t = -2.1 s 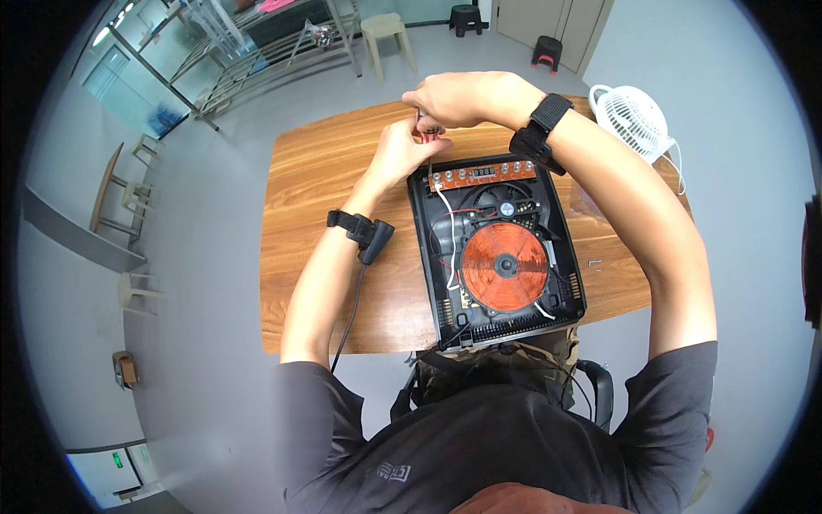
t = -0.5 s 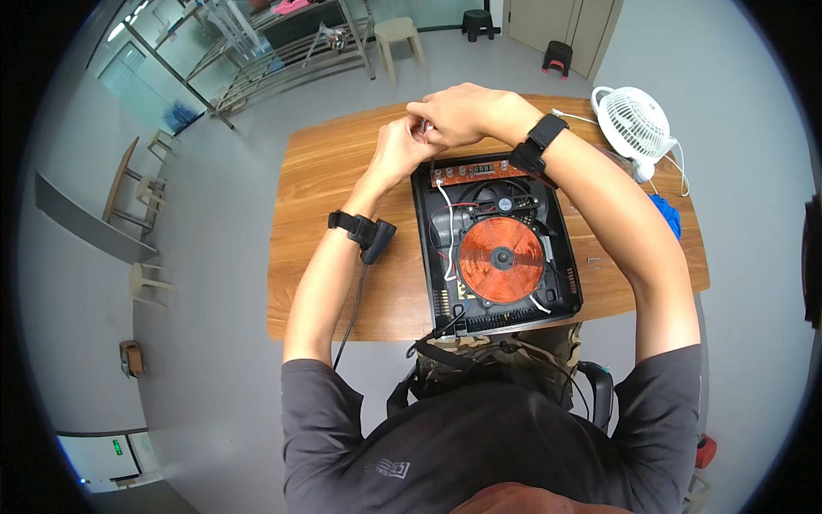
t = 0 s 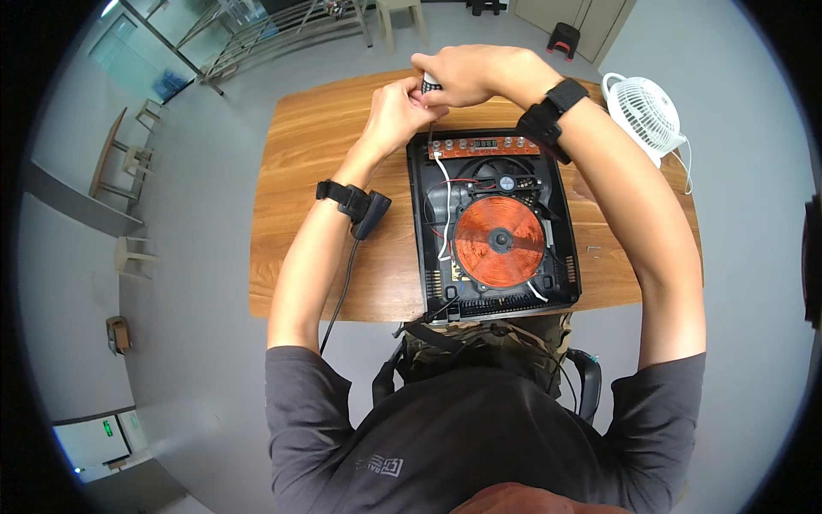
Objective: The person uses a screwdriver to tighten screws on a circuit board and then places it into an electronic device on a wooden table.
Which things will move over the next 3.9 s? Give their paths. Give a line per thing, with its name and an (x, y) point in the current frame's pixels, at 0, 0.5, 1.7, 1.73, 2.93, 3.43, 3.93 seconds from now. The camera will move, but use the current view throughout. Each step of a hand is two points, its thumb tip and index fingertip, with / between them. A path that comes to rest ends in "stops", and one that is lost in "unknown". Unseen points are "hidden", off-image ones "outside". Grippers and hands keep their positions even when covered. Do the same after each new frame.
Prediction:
red and white handled screwdriver: (430, 98) (431, 98) (423, 102) (423, 100) (659, 214) (644, 209) (638, 211)
left hand: (444, 112)/(427, 104) (445, 111)/(436, 99) (440, 112)/(431, 106) (439, 112)/(429, 107) (557, 229)/(560, 219) (560, 222)/(560, 221) (563, 225)/(563, 226)
right hand: (421, 95)/(434, 74) (409, 92)/(436, 73) (415, 99)/(431, 80) (415, 100)/(432, 80) (666, 209)/(669, 198) (651, 206)/(655, 195) (643, 206)/(649, 196)

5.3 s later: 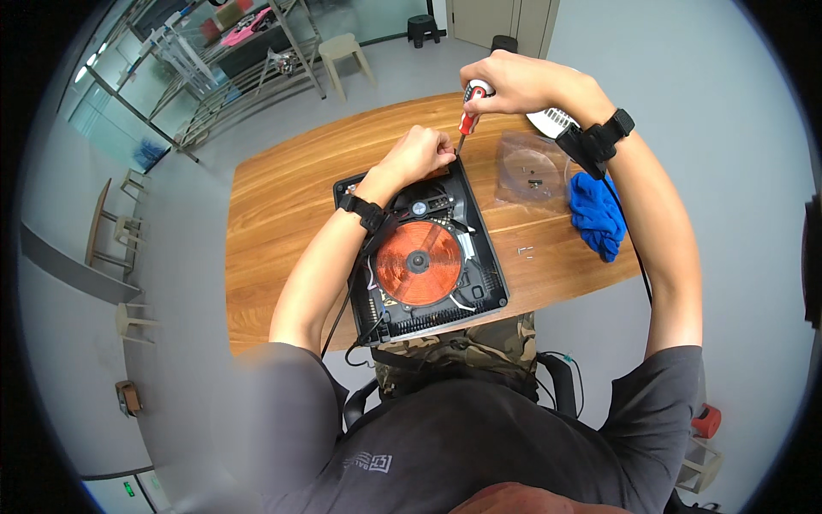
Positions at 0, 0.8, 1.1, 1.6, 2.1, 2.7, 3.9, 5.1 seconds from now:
red and white handled screwdriver: (470, 117) (456, 111) (454, 114) (451, 128) stops
left hand: (453, 157)/(444, 154) (451, 155)/(439, 154) (452, 157)/(443, 155) (444, 167)/(447, 162) stops
right hand: (468, 106)/(477, 93) (450, 101)/(464, 88) (450, 104)/(461, 90) (450, 119)/(453, 102) stops

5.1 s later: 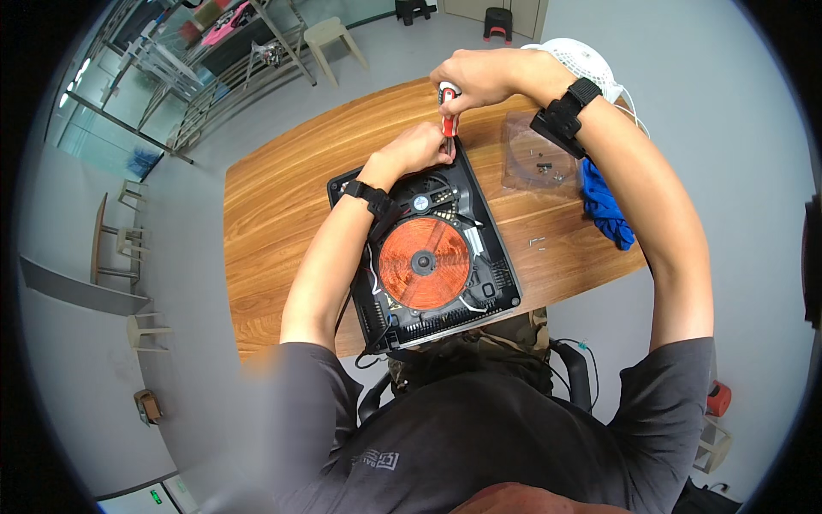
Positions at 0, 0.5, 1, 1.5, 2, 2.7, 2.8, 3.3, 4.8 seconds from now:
left hand: (447, 161)/(447, 154) (441, 150)/(438, 142) (460, 136)/(445, 121) (453, 123)/(443, 114) (459, 126)/(446, 117) (459, 128)/(446, 120) (455, 129)/(443, 123) (453, 129)/(453, 118) (457, 128)/(437, 104)
right hand: (446, 111)/(449, 92) (438, 113)/(449, 91) (426, 110)/(443, 85) (426, 102)/(444, 87) (437, 108)/(457, 95) (431, 113)/(449, 92) (432, 115)/(443, 93) (421, 113)/(457, 103) (438, 114)/(435, 96)

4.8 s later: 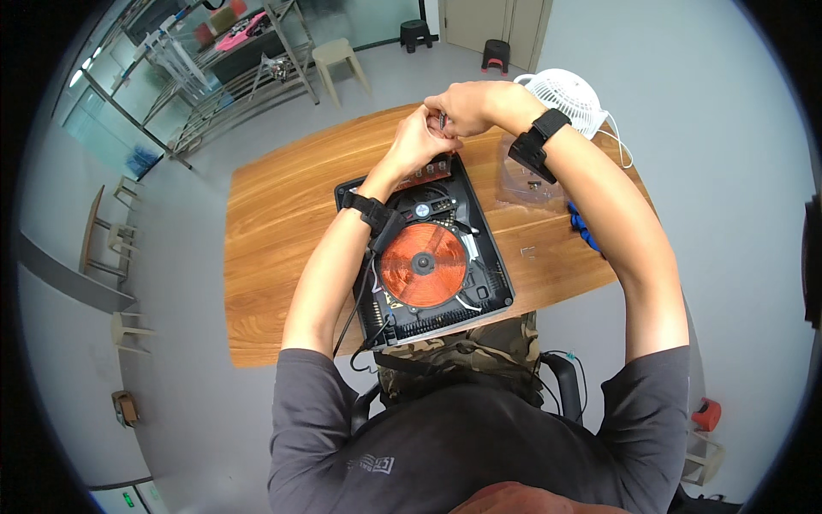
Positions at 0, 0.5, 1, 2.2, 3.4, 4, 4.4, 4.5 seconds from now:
red and white handled screwdriver: (444, 130) (445, 130) (443, 131) (456, 139) (402, 131) (339, 154) stops
left hand: (460, 144)/(443, 122) (455, 144)/(447, 136) (455, 145)/(444, 132) (372, 198)/(371, 180) (357, 199)/(352, 178) (352, 198)/(348, 187) (359, 198)/(355, 188) (359, 198)/(355, 188)
right hand: (445, 129)/(443, 114) (440, 128)/(447, 111) (428, 126)/(459, 120) (450, 128)/(461, 114) (391, 121)/(412, 105) (325, 147)/(344, 129) unknown

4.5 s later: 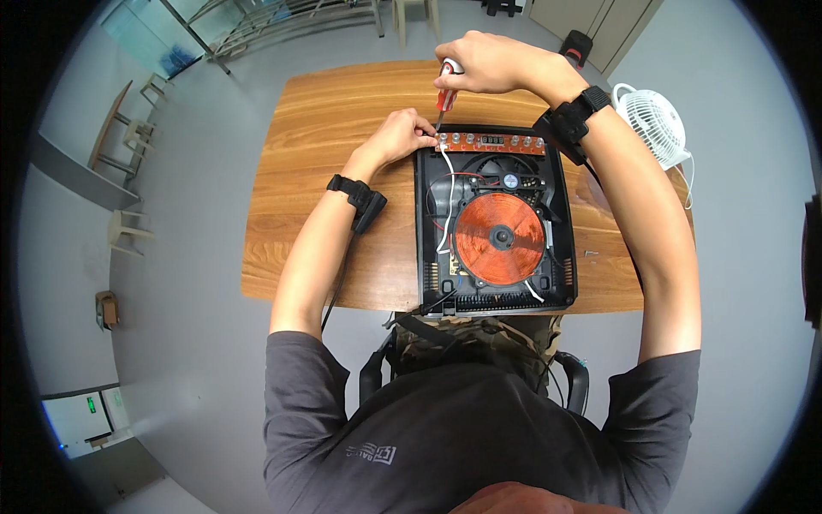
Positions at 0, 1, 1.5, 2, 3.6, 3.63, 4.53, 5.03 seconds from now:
left hand: (434, 144)/(431, 133) (435, 144)/(433, 134) (435, 144)/(433, 133) (435, 144)/(433, 133) (436, 143)/(433, 130) (435, 143)/(433, 130) (445, 106)/(434, 96) (449, 107)/(434, 97)

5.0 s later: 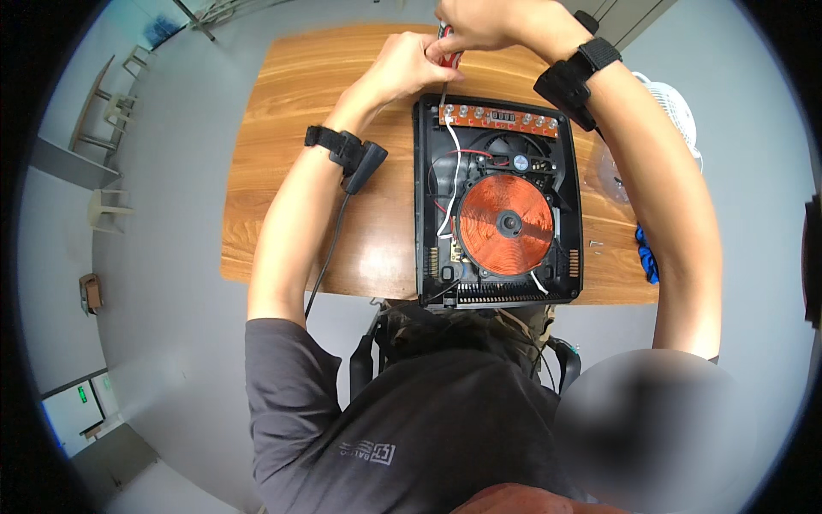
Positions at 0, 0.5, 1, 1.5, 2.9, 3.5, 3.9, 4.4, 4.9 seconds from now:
red and white handled screwdriver: (448, 57) (458, 64) (455, 63) (450, 63) (451, 61) (452, 67) (472, 54) (515, 59) (648, 189)
left hand: (459, 77)/(441, 65) (462, 83)/(453, 65) (461, 80)/(463, 66) (461, 82)/(458, 71) (465, 78)/(454, 65) (442, 117)/(438, 90) (437, 126)/(436, 104) (437, 127)/(433, 103) (432, 123)/(429, 100)
right hand: (438, 55)/(464, 43) (449, 56)/(478, 52) (441, 49)/(474, 43) (435, 55)/(459, 53) (440, 54)/(454, 33) (434, 55)/(467, 43) (459, 36)/(496, 25) (510, 38)/(547, 35) (656, 196)/(663, 184)

